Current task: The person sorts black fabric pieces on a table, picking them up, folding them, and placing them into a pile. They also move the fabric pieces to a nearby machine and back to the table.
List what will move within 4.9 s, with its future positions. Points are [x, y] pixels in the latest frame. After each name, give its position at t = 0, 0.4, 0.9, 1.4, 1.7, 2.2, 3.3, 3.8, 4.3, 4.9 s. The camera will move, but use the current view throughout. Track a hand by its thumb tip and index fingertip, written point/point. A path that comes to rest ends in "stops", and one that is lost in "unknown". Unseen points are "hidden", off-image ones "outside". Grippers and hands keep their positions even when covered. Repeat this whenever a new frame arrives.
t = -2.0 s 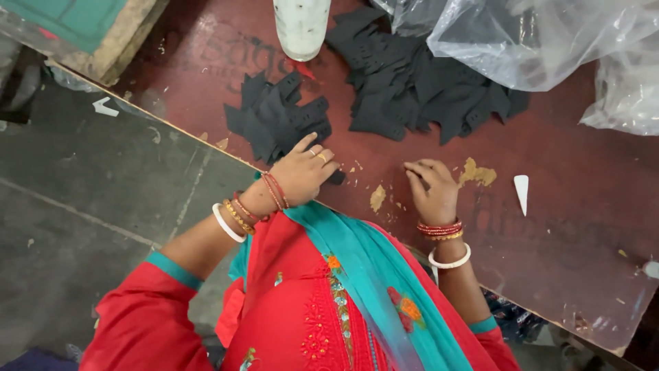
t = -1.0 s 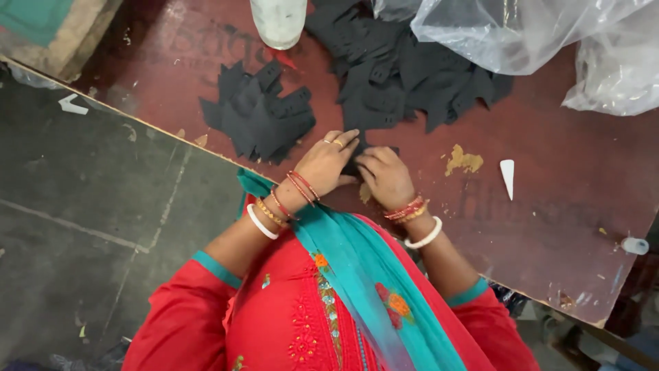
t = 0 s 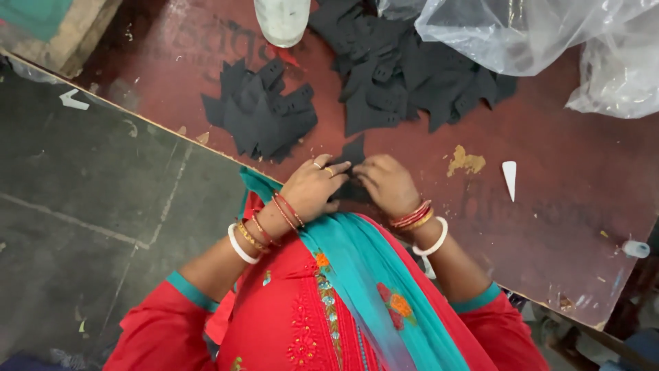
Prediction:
black fabric piece: [352, 165] [358, 168] [378, 174] [279, 107] [279, 107] [279, 107] hidden hidden hidden hidden
black fabric piece: [366, 111] [366, 111] [366, 111] [370, 119] [367, 156] [363, 156] [364, 154] [383, 172] [304, 139] hidden
left hand: [334, 204]/[344, 178] [338, 203]/[347, 179] [368, 188]/[370, 175] [350, 135]/[356, 108] [360, 173]/[371, 135] [358, 156]/[367, 120] [368, 89]/[360, 76] [375, 181]/[386, 155] [320, 82]/[334, 45] [380, 93]/[393, 71]
right hand: [363, 175]/[359, 167] [378, 183]/[373, 175] [420, 165]/[421, 156] [413, 157]/[414, 149] [386, 169]/[384, 162] [382, 173]/[378, 164] [437, 161]/[440, 154] [444, 165]/[446, 157] [445, 166]/[448, 159] [453, 168]/[456, 160]

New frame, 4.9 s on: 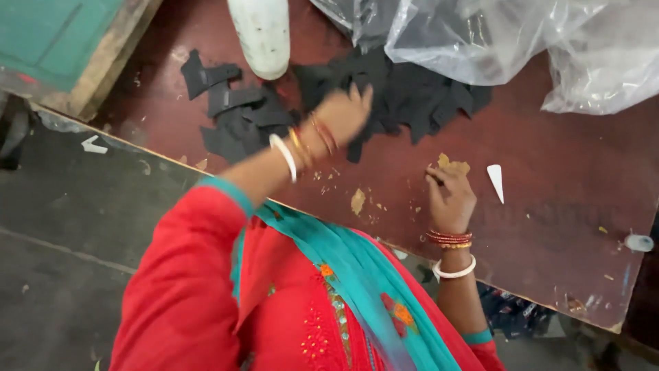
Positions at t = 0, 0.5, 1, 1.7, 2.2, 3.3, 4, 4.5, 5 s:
black fabric piece: hidden [358, 172] [346, 188] [317, 143] [307, 158] [307, 158] hidden hidden hidden
black fabric piece: hidden [388, 185] [388, 185] [388, 185] [388, 185] [346, 185] [333, 183] stops
left hand: [357, 114]/[366, 92] [337, 168]/[361, 154] [345, 197]/[348, 174] [306, 185]/[308, 175] [348, 211]/[348, 191] [290, 204]/[288, 200] [264, 197]/[264, 190] [266, 190]/[270, 178] [226, 193]/[222, 183]
right hand: [431, 179]/[433, 170] [423, 179]/[426, 171] [358, 192]/[354, 184] [400, 182]/[398, 175] [366, 200]/[361, 193] [367, 198]/[369, 176] [300, 112]/[277, 98] [290, 102]/[271, 92] [271, 154]/[254, 134]

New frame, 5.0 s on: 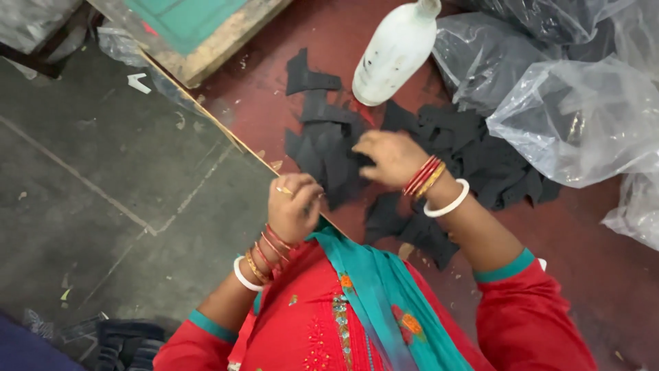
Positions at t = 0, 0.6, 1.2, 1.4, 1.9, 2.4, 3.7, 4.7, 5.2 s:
black fabric piece: [305, 76] [318, 72] [318, 88] hidden hidden hidden hidden hidden hidden
black fabric piece: [320, 108] [325, 105] [351, 85] hidden hidden hidden hidden hidden hidden
thick stack of black fabric pieces: hidden hidden hidden hidden [349, 150] [349, 150] [349, 150] [339, 161] [361, 179]
left hand: [314, 194]/[317, 185] [305, 90]/[299, 80] [315, 121]/[314, 111] [343, 167]/[351, 160] [354, 200]/[358, 179] [345, 195]/[347, 178] [358, 124]/[354, 114] [325, 183]/[313, 164] [318, 198]/[321, 178]
right hand: [363, 173]/[357, 149] [343, 121]/[340, 100] [369, 98]/[375, 89] [402, 137]/[405, 134] [424, 162]/[419, 140] [392, 177]/[378, 151] [415, 176]/[415, 172] [356, 195]/[355, 167] [363, 197]/[373, 156]

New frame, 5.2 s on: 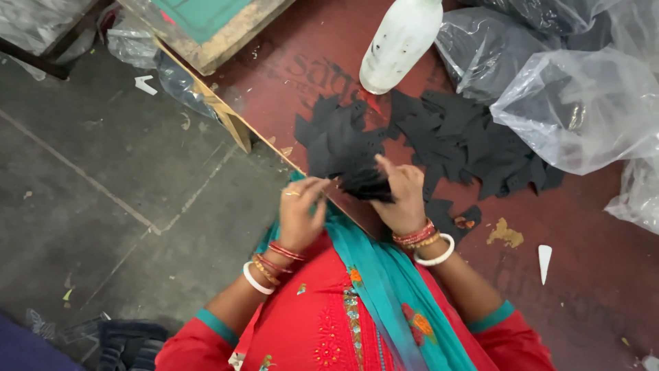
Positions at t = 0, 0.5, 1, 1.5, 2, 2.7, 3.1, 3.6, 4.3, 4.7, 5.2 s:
thick stack of black fabric pieces: [364, 180] [337, 153] [350, 158] [360, 166] [358, 180] [365, 168] [380, 158] [387, 172] [396, 167] [389, 143] outside
left hand: [322, 200]/[325, 180] [329, 184]/[303, 152] [344, 190]/[321, 156] [355, 190]/[326, 135] [356, 202]/[349, 159] [328, 145]/[328, 136] [352, 171]/[354, 143] [379, 187]/[375, 137] [386, 182]/[387, 138] [373, 167]/[369, 110] [280, 100]/[274, 99]
right hand: [366, 198]/[376, 158] [344, 179]/[356, 128] [355, 186]/[370, 126] [361, 193]/[355, 176] [363, 200]/[367, 170] [362, 194]/[364, 174] [368, 181]/[369, 166] [385, 190]/[399, 138] [391, 186]/[396, 153] [393, 165]/[395, 139] outside

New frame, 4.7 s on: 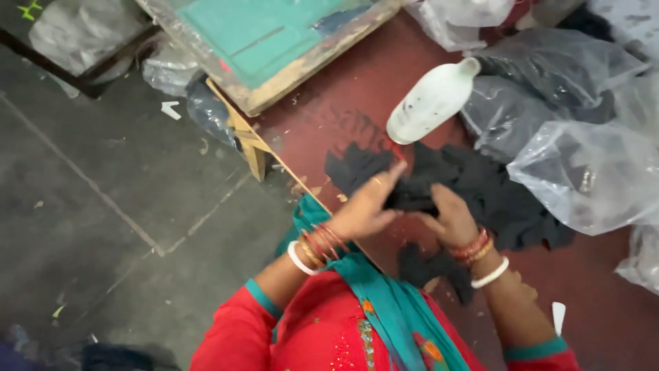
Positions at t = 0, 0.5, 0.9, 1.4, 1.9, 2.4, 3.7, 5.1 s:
thick stack of black fabric pieces: [412, 194] [243, 13] outside outside hidden hidden hidden outside
small stack of black fabric pieces: [355, 167] [355, 167] [355, 167] [355, 167] [355, 167] [359, 170] [370, 181] [252, 12]
left hand: [396, 214]/[398, 163] [314, 143]/[308, 141] [312, 148]/[307, 142] [314, 152]/[308, 142] [320, 142]/[316, 142] [336, 178]/[334, 159] [358, 197]/[356, 168] [312, 136]/[310, 128]
right hand: [413, 214]/[416, 190] [248, 36]/[258, 5] [222, 11]/outside [223, 8]/outside [357, 130]/[353, 120] [379, 219]/[378, 203] [371, 197]/[378, 174] [277, 37]/[291, 17]

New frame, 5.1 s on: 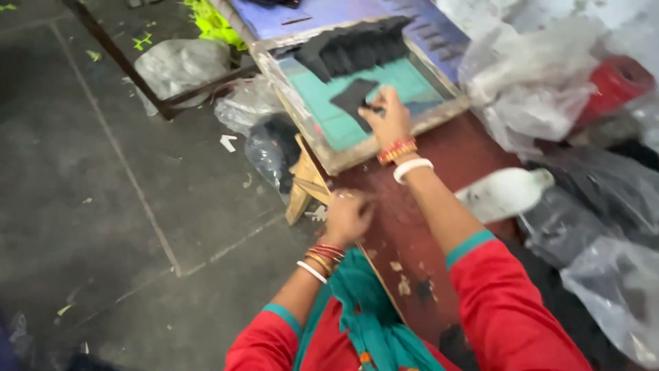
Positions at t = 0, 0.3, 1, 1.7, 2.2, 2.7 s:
small stack of black fabric pieces: [354, 99] [301, 61] [299, 45] [310, 55] [280, 52] [280, 52]
left hand: [368, 206]/[368, 198] [366, 213]/[368, 206] [366, 211]/[370, 203] [381, 212]/[381, 206] [384, 202]/[385, 197] [389, 178]/[387, 167]
right hand: [360, 114]/[376, 101] [302, 72]/[309, 64] [303, 62]/[311, 44] [311, 67]/[319, 31] [300, 73]/[303, 46] [362, 176]/[353, 166]

